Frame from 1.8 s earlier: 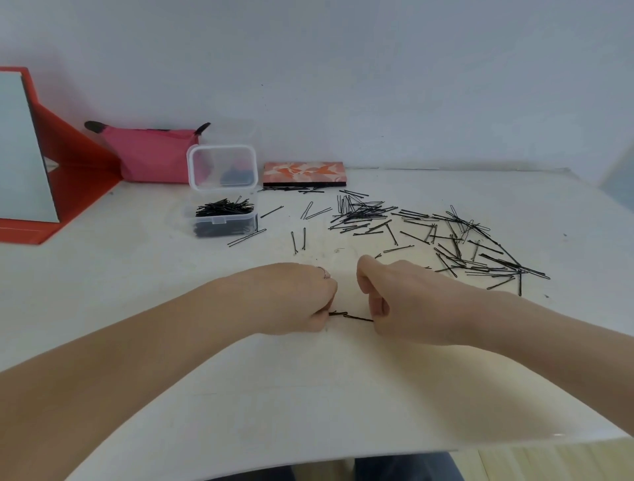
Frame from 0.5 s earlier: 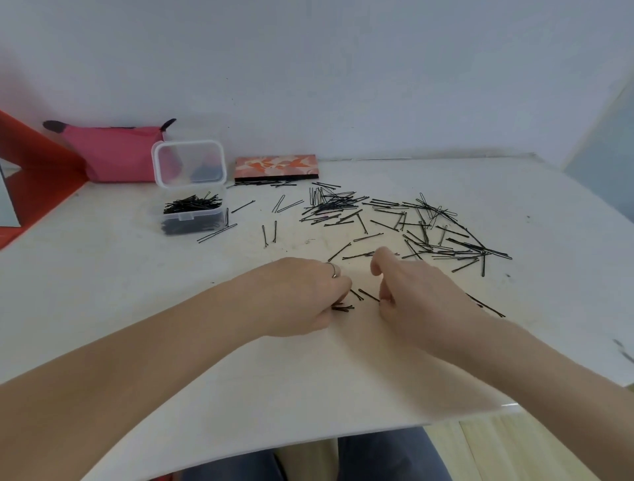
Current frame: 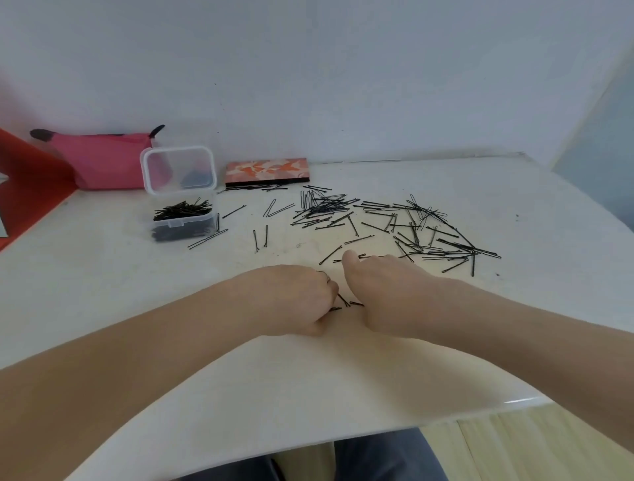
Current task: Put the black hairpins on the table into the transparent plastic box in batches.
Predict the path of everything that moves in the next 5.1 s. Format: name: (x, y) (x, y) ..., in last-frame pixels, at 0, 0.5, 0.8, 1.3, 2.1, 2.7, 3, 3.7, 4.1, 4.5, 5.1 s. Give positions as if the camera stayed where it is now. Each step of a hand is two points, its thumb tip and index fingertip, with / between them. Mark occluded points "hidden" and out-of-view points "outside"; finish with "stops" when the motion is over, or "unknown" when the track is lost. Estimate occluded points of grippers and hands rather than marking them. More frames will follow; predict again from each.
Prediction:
small bunch of black hairpins: (333, 309) (318, 275) (327, 281) (339, 291) (171, 253) (194, 202) (193, 205) (187, 206) hidden hidden hidden
black hairpin: (358, 303) (368, 289) (375, 274) (365, 273) (174, 186) hidden hidden hidden hidden hidden hidden
left hand: (320, 309)/(311, 298) (311, 278)/(312, 276) (326, 283)/(333, 285) (327, 281)/(320, 283) (162, 256)/(153, 254) (179, 202)/(172, 203) (185, 208)/(190, 208) (174, 207)/(174, 205) (137, 175)/(159, 177) (249, 203)/(257, 178) (279, 240)/(265, 214)
right hand: (376, 293)/(362, 275) (373, 292)/(360, 281) (383, 286)/(362, 273) (371, 278)/(355, 265) (195, 182)/(171, 182) (249, 182)/(230, 185) (217, 187)/(207, 184) (221, 185)/(221, 195) (190, 192)/(183, 198) (291, 195)/(286, 191) (375, 255)/(370, 238)

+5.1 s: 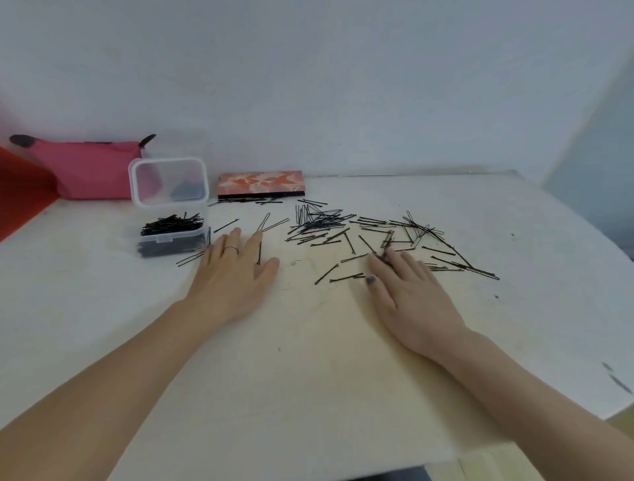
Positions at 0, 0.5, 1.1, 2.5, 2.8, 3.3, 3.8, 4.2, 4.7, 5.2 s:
bunch of black hairpins: hidden (332, 268) (328, 266) (313, 264) (307, 265) (301, 263) (306, 265) (310, 263) (330, 256) (332, 248)
bunch of black hairpins: hidden hidden hidden hidden hidden hidden (279, 270) (283, 271) (295, 270) (276, 278)
left hand: (273, 258)/(259, 229) (315, 263)/(302, 224) (337, 272)/(318, 226) (313, 275)/(298, 224) (300, 282)/(295, 238) (298, 279)/(299, 245) (294, 274)/(299, 244) (297, 278)/(290, 256) (292, 265)/(280, 264) (267, 272)/(256, 274)
right hand: (374, 276)/(367, 257) (404, 226)/(402, 208) (350, 239)/(333, 239) (331, 278)/(326, 240) (329, 276)/(318, 238) (327, 266)/(306, 253) (328, 262)/(311, 259) (333, 256)/(309, 250) (339, 255)/(327, 257) (345, 248)/(333, 246)

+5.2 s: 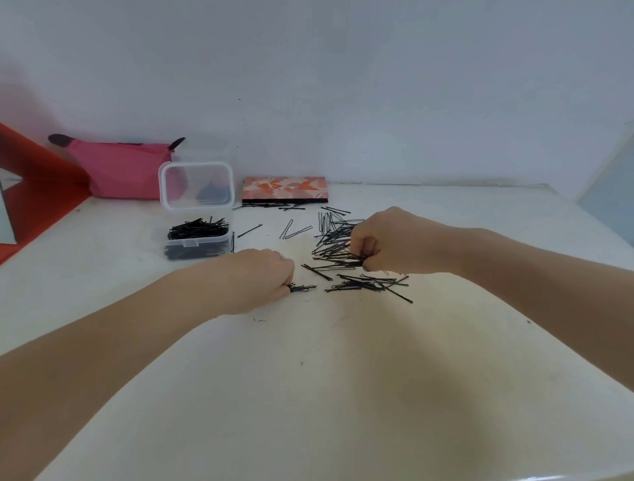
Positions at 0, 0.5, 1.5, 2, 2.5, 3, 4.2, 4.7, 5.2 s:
bunch of black hairpins: (357, 262) (229, 210) (215, 220) hidden hidden hidden hidden hidden hidden
bunch of black hairpins: (297, 288) (226, 283) (206, 225) (182, 226) hidden hidden hidden hidden hidden
bunch of black hairpins: (369, 283) (369, 283) (369, 283) (369, 283) (369, 283) (369, 283) (339, 279) (324, 278) (319, 289)
left hand: (289, 282)/(279, 284) (219, 280)/(206, 281) (198, 220)/(191, 221) (145, 203)/(151, 201) (150, 205)/(158, 205) (159, 208)/(170, 203) (305, 291)/(316, 240) (300, 287)/(304, 274) (295, 283)/(290, 279)
right hand: (370, 263)/(358, 260) (253, 218)/(240, 212) (243, 197)/(231, 195) (235, 212)/(221, 208) (222, 211)/(210, 207) (246, 204)/(230, 197) (355, 269)/(352, 237) (349, 278)/(330, 257) (355, 280)/(335, 271)

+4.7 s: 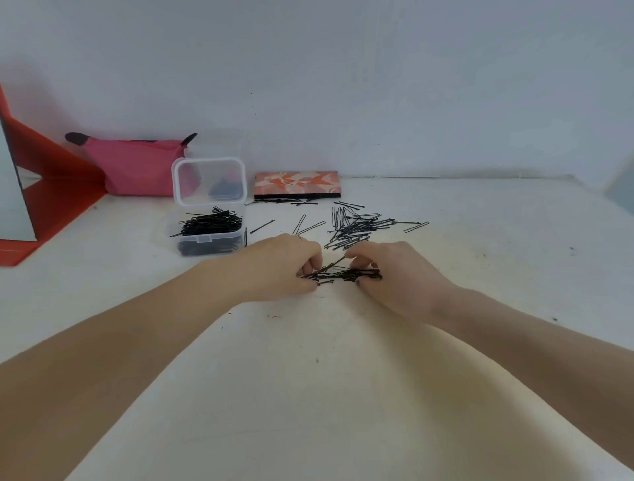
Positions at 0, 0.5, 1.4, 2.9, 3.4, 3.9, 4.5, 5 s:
bunch of black hairpins: (339, 274) (334, 285) (337, 290) (199, 210) (208, 219) hidden hidden hidden
left hand: (315, 283)/(319, 270) (310, 279)/(304, 275) (297, 277)/(301, 273) (193, 209)/(188, 210) (189, 211)/(192, 208) (172, 216)/(184, 214) (176, 217)/(189, 210) (274, 284)/(267, 270)
right hand: (365, 274)/(346, 252) (371, 276)/(350, 267) (374, 281)/(356, 286) (261, 181)/(243, 184) (248, 202)/(235, 199) (221, 214)/(218, 214) (226, 214)/(217, 203) (364, 258)/(357, 232)

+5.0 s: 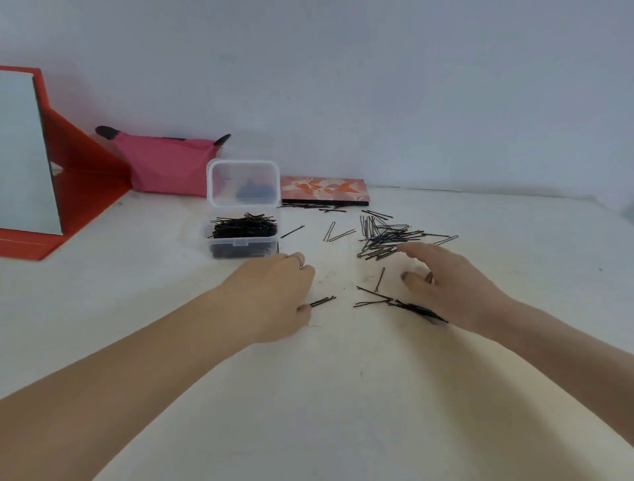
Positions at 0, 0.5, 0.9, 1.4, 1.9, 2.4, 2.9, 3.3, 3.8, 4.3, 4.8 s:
small bunch of black hairpins: (319, 301) (352, 295) (366, 298) (370, 302) (354, 307) (354, 309) (352, 309) (360, 314) (357, 314) (290, 283) (252, 291)
bunch of black hairpins: (416, 309) (406, 306) (414, 308) (416, 300) (409, 306) (411, 310) (410, 313) (408, 315) (408, 318) (372, 266) (236, 203)
left hand: (314, 292)/(305, 277) (335, 281)/(336, 282) (375, 302)/(381, 284) (359, 290)/(357, 295) (349, 299)/(345, 299) (352, 292)/(345, 295) (354, 310)/(355, 313) (350, 304)/(356, 306) (348, 308)/(352, 299) (270, 288)/(275, 282) (239, 287)/(238, 285)
right hand: (405, 270)/(395, 243) (413, 312)/(388, 282) (404, 293)/(385, 255) (417, 296)/(399, 272) (434, 299)/(405, 277) (436, 301)/(418, 288) (428, 310)/(419, 300) (423, 316)/(416, 309) (424, 316)/(416, 314) (374, 265)/(367, 263) (257, 202)/(251, 202)

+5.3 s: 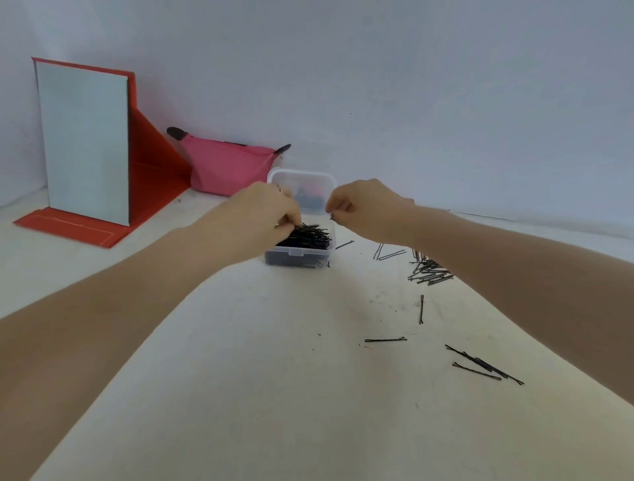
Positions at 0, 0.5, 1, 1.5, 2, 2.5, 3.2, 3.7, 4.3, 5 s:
small bunch of black hairpins: (482, 365) (482, 365) (482, 365) (484, 379) (504, 389) (487, 382) (446, 360) (413, 320) (305, 231) (289, 231)
black hairpin: hidden hidden hidden hidden hidden hidden (491, 387) (489, 359) (397, 251) (304, 221)
left hand: (289, 223)/(300, 227) (303, 228)/(313, 225) (397, 329)/(390, 330) (429, 341)/(423, 334) (483, 375)/(488, 374) (470, 360)/(459, 350) (427, 353)/(418, 344) (396, 321)/(392, 320) (299, 233)/(286, 235) (268, 221)/(269, 223)
right hand: (338, 208)/(326, 212) (385, 234)/(373, 236) (482, 364)/(464, 341) (491, 367)/(467, 346) (526, 391)/(505, 359) (518, 385)/(496, 359) (514, 378)/(503, 357) (510, 372)/(496, 350) (406, 265)/(390, 264) (319, 212)/(297, 213)

